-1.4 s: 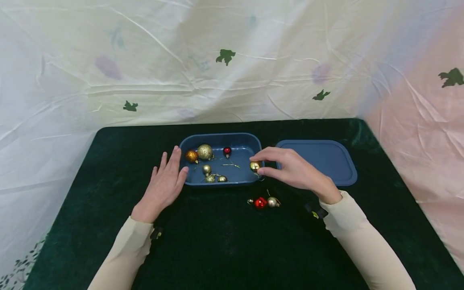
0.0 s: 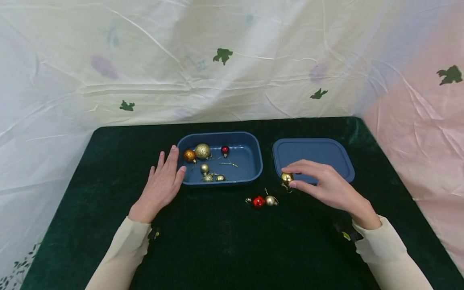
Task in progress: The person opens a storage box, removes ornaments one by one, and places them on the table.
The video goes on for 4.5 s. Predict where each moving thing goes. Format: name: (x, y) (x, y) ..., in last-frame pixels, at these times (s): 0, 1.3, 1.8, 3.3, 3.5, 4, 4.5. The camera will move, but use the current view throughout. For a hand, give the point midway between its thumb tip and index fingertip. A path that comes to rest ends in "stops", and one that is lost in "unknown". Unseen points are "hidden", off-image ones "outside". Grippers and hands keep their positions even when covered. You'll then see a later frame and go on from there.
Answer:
small shiny gold ball ornament: (287, 177) (279, 193) stops
right hand: (289, 179) (281, 192) (279, 193) (282, 190) (282, 184) (257, 172) (230, 168)

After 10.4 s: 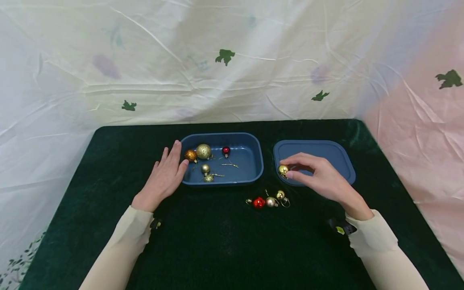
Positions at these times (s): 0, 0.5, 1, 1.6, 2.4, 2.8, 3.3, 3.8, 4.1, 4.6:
small shiny gold ball ornament: (283, 170) (294, 177) (298, 183) (299, 187) (292, 198) (292, 199) (292, 195) stops
right hand: (286, 169) (297, 176) (301, 181) (302, 185) (298, 191) (291, 199) (290, 195) (297, 182) (289, 171) (259, 161)

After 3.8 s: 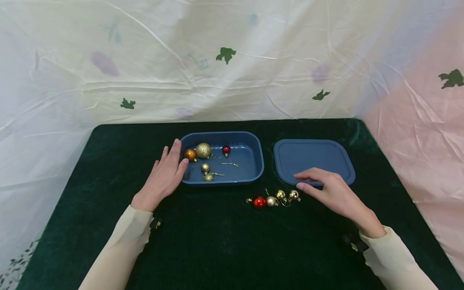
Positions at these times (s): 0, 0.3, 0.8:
right hand: (298, 181) (289, 170) (260, 161)

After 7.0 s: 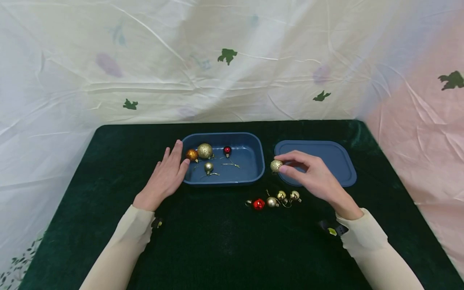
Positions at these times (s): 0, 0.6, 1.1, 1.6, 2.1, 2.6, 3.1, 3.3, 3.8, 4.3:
small glittery gold ball ornament: (276, 166) (295, 173) (302, 178) (307, 184) (309, 192) stops
right hand: (279, 164) (298, 172) (304, 177) (309, 182) (312, 190) (311, 191) (308, 190) (307, 191) (311, 187) (302, 170)

